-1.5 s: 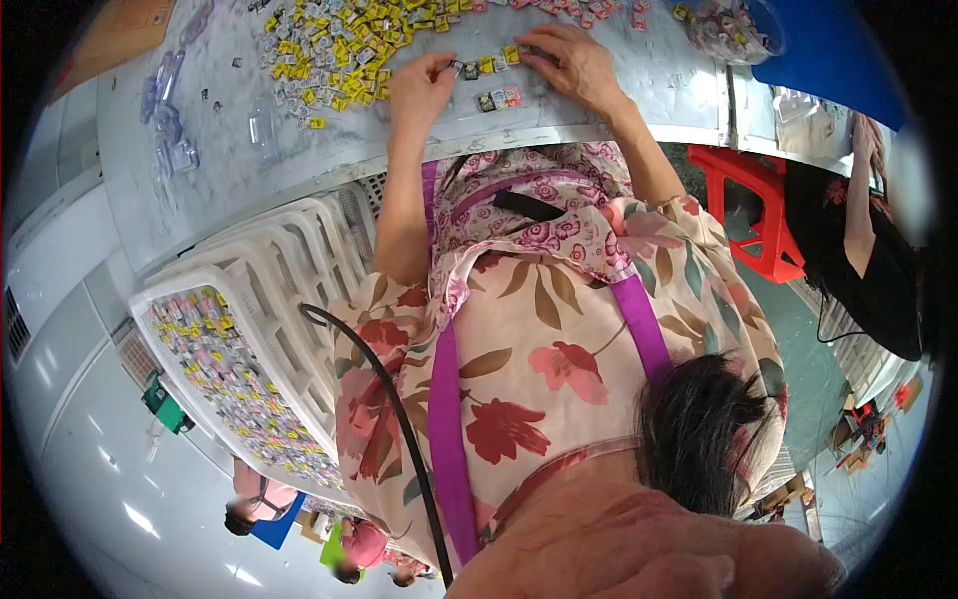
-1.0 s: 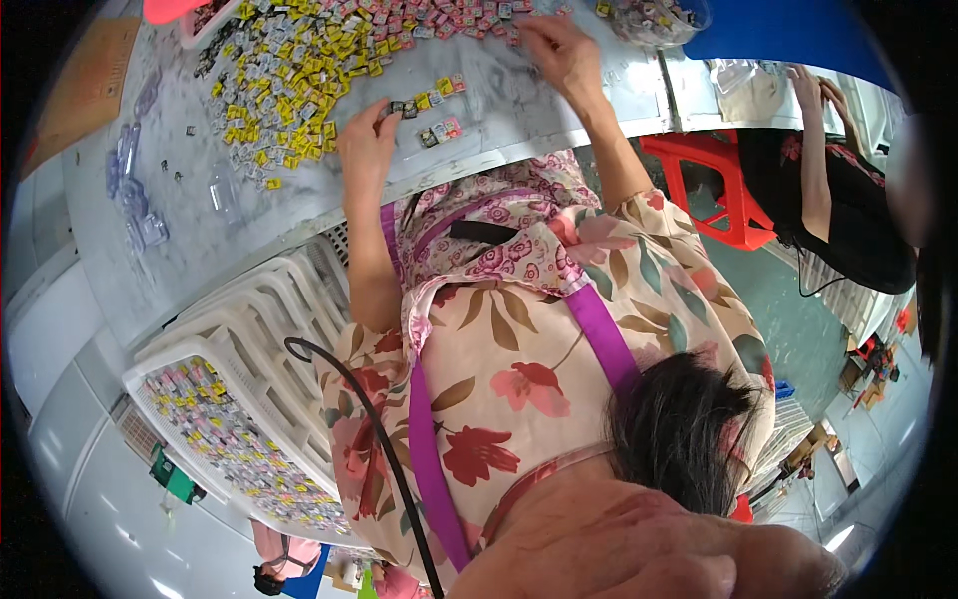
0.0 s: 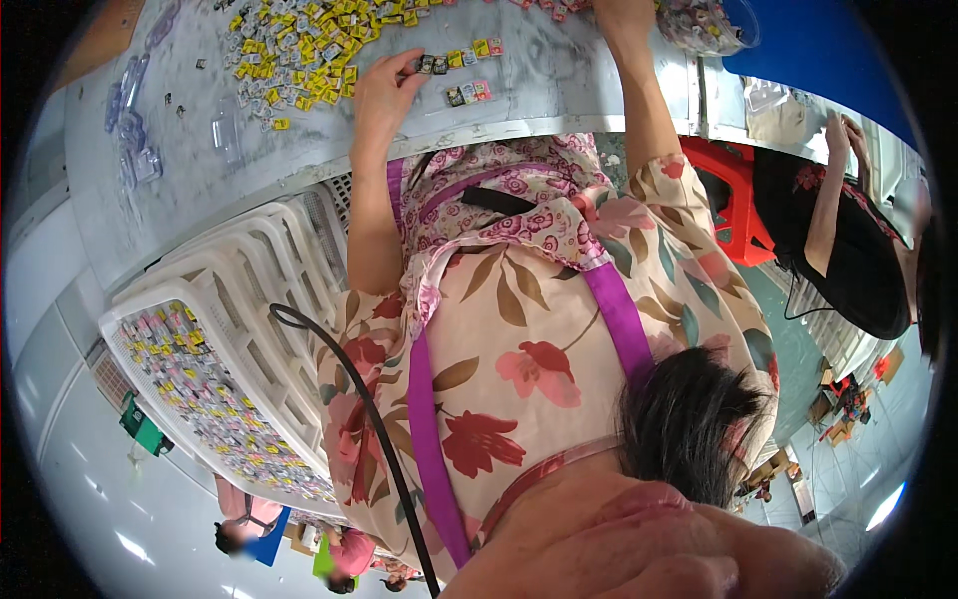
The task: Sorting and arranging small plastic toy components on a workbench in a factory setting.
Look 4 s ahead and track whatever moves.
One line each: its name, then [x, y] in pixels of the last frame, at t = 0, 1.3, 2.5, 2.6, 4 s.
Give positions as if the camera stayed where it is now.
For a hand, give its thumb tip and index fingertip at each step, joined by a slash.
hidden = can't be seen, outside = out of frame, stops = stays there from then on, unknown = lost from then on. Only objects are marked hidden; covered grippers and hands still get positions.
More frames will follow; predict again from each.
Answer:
row of colored toy tiles: [460, 58] [459, 57] [459, 124] [458, 124] [472, 104]
left hand: [424, 78]/[420, 54] [450, 72]/[443, 45] [441, 131]/[442, 111] [441, 131]/[442, 110] [456, 116]/[452, 109]
right hand: outside [487, 66]/[479, 35] [475, 133]/[470, 109] [475, 134]/[470, 109] [480, 121]/[477, 74]

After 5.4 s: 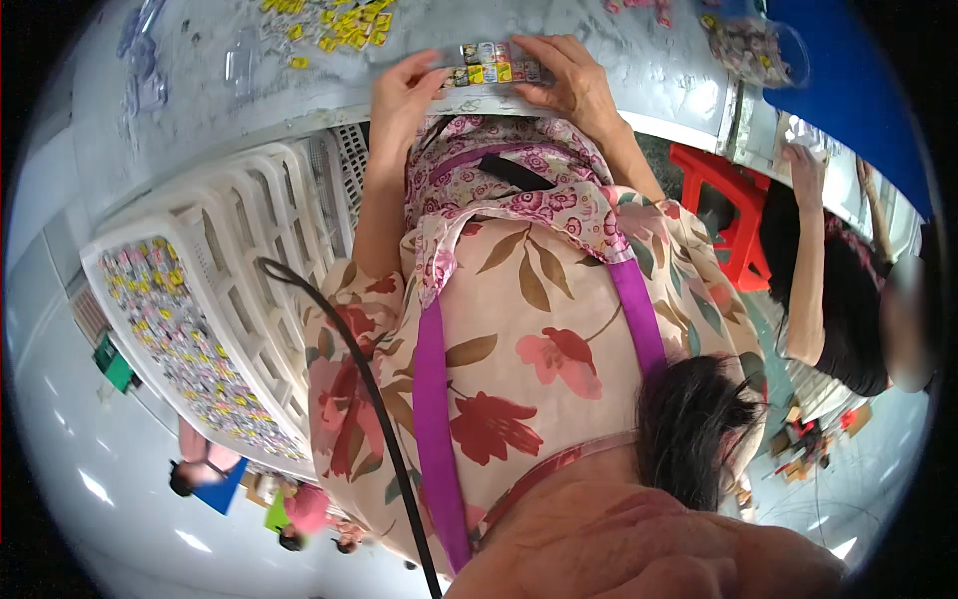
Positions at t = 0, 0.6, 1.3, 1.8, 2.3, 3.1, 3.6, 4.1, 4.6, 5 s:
clear blister pack with three tiles: [484, 54] [314, 44] hidden hidden hidden hidden hidden hidden hidden hidden
row of colored toy tiles: [489, 73] [342, 63] hidden hidden hidden hidden hidden hidden hidden hidden
clear plastic blister shell: [239, 64] [239, 64] [239, 64] [239, 64] [239, 64] [239, 64] [247, 40] [241, 77] [544, 67] [560, 57]
left hand: [445, 73]/[436, 58] [274, 119]/[284, 90] [114, 332]/[112, 321] [119, 301]/[121, 302] [128, 262]/[132, 264] [239, 34]/[229, 33] [267, 58]/[261, 60] [246, 70]/[236, 78] [492, 85]/[503, 73] [509, 66]/[508, 46]
right hand: [519, 90]/[516, 42] [494, 22]/outside [492, 46]/[483, 31] [500, 51]/[488, 42] [509, 53]/[498, 45] [494, 58]/[483, 49] [493, 59]/[481, 50] [485, 61]/[469, 52] [599, 36]/[594, 24] outside

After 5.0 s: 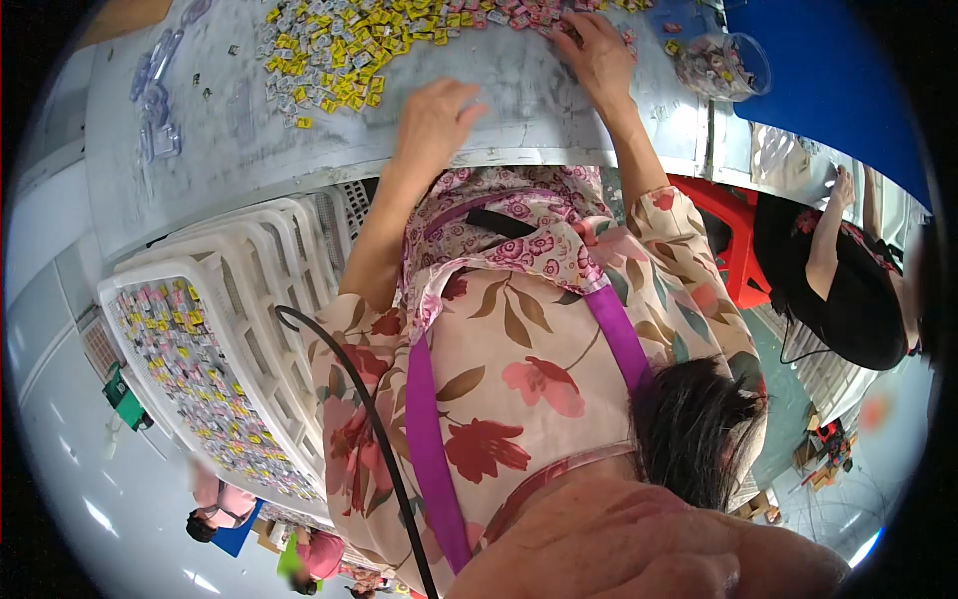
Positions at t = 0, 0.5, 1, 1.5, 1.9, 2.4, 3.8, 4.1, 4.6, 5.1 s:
pink toy tile: [554, 30] [527, 47] hidden hidden hidden hidden [508, 100] stops
gray toy tile: hidden hidden [417, 37] [430, 62] [422, 70] [451, 75] [486, 102] stops
left hand: [481, 112]/[478, 93] [421, 29]/[410, 19] [413, 33]/[414, 28] [423, 59]/[426, 50] [414, 68]/[415, 58] [444, 70]/[444, 61] [417, 77]/[403, 55] [382, 86]/[327, 74] [453, 9]/outside [382, 72]/[350, 54]
right hand: [559, 30]/[567, 14] [521, 55]/[522, 36] [462, 28]/[463, 15] [446, 32]/[454, 14] [444, 28]/[455, 6] [459, 20]/[468, 11] [496, 73]/[488, 50] outside outside [552, 36]/[546, 23]

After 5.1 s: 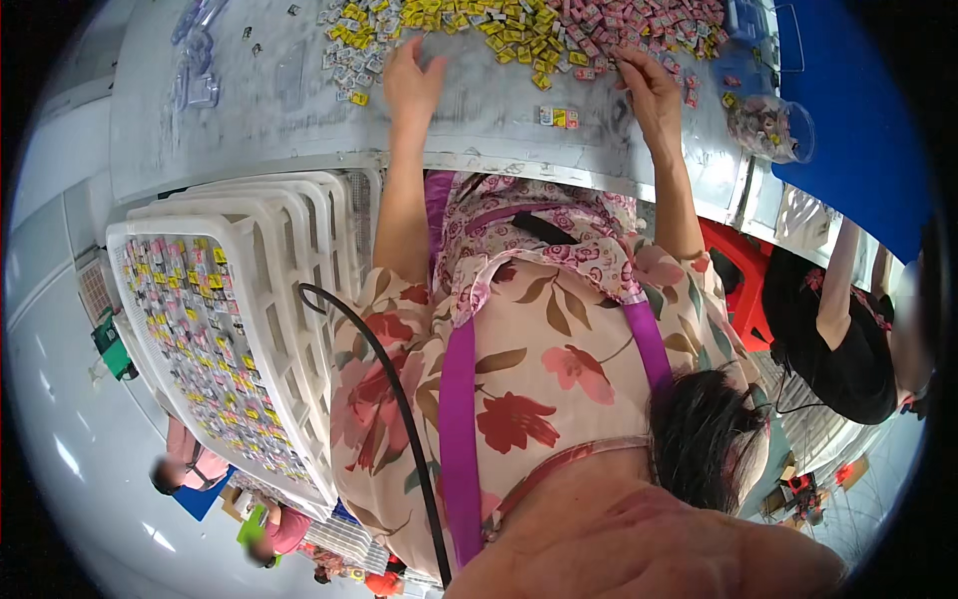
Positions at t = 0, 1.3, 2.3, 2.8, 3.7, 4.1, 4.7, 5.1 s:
clear plastic blister shell: [552, 117] [552, 117] [552, 117] [566, 124] [562, 143] stops
pink toy tile: [572, 120] hidden hidden [586, 131] [581, 147] stops
gray toy tile: [546, 115] [546, 115] [546, 115] [559, 121] [555, 141] stops
yellow toy tile: [560, 117] [560, 117] [560, 117] [571, 126] [569, 144] stops
black toy tile: hidden [491, 108] [532, 87] [563, 97] stops
gray toy tile: hidden [371, 58] [468, 73] [531, 91] [550, 96] stops
yellow toy tile: hidden hidden hidden hidden [508, 69] [537, 94] stops
left hand: [442, 64]/[414, 39] [379, 62]/[368, 47] [509, 79]/[501, 70] [526, 97]/[522, 76] [499, 72]/[496, 53] [519, 95]/[529, 76] [399, 55]/[396, 38] [396, 45]/[389, 33]
right hand: [620, 66]/[616, 52] [493, 103]/[484, 92] [531, 91]/[529, 77] [561, 138]/[567, 100] [590, 83]/[593, 71] [580, 106]/[576, 91] [591, 102]/[591, 85] [591, 100]/[590, 86]

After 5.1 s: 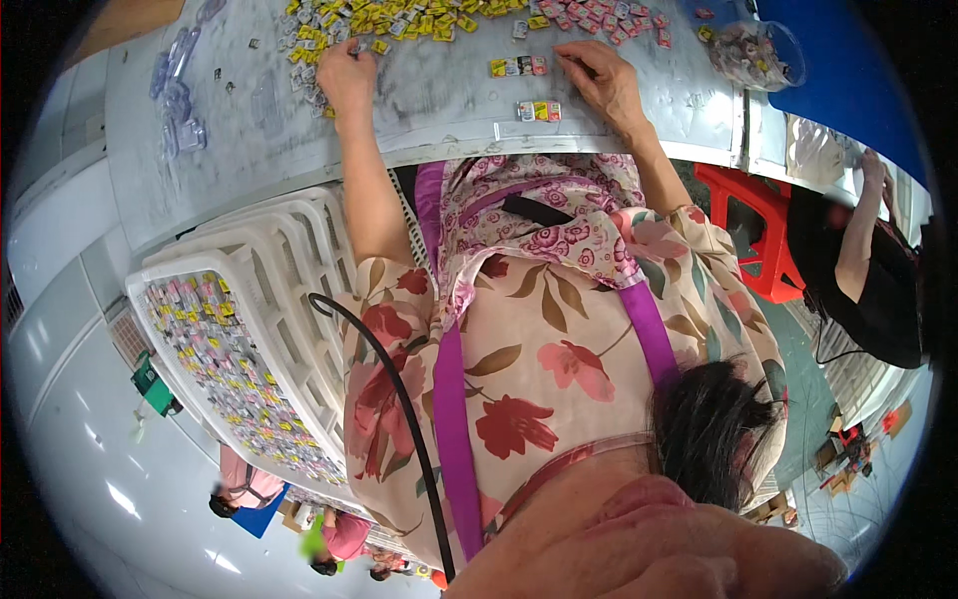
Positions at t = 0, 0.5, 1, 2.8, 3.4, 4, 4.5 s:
gray toy tile: [361, 46] [476, 65] [370, 50] hidden hidden hidden hidden
left hand: [365, 50]/[355, 40] [475, 73]/[478, 47] [386, 64]/[377, 43] outside outside [311, 1]/outside [454, 62]/[454, 51]
right hand: [565, 64]/[560, 50] [564, 64]/[561, 49] [568, 64]/[564, 51] [578, 71]/[572, 60] [579, 79]/[572, 68] [575, 72]/[567, 59] [564, 65]/[557, 51]

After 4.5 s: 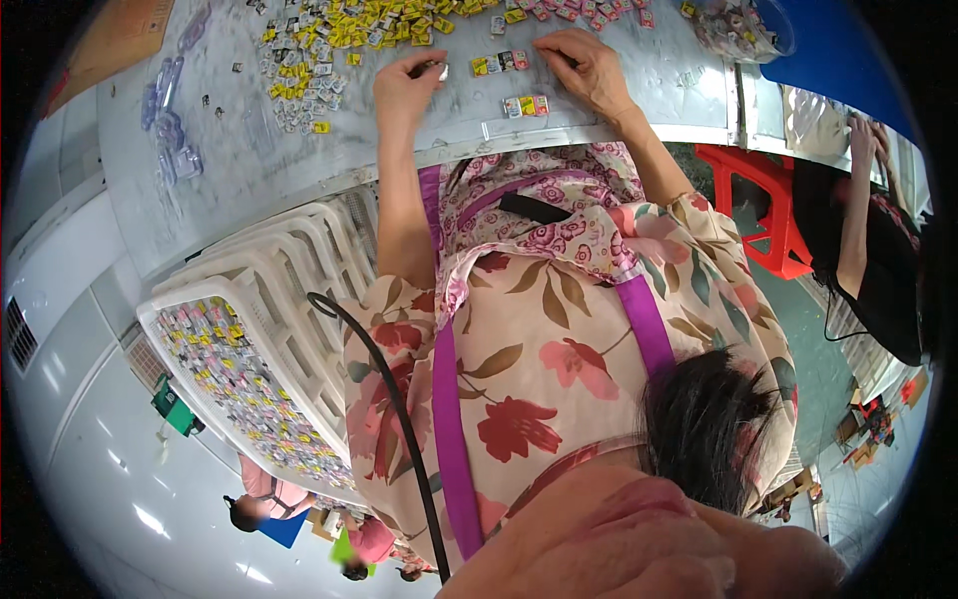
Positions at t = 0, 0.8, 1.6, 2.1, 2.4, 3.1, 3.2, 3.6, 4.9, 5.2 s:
black toy tile: [442, 70] [465, 66] stops
black toy tile: [419, 69] [447, 61] [359, 83] [349, 85] [349, 82] [393, 76] [395, 74] [394, 77] [371, 71] [367, 70]
yellow toy tile: hidden hidden [567, 37] [595, 39] [591, 41] [569, 55] [554, 61] [536, 57] stops
left hand: [438, 64]/[437, 53] [465, 57]/[456, 47] [373, 77]/[367, 69] [359, 83]/[349, 73] [360, 81]/[353, 70] [406, 79]/[396, 68] [405, 81]/[395, 70] [399, 81]/[392, 73] [368, 79]/[358, 74] [360, 83]/[352, 71]
right hand: [548, 56]/[540, 42] [520, 23]/[516, 15] [568, 43]/[567, 26] [597, 45]/[600, 23] [587, 47]/[592, 23] [572, 63]/[568, 44] [560, 70]/[557, 50] [542, 67]/[541, 51] [549, 58]/[547, 38] [556, 49]/[555, 35]

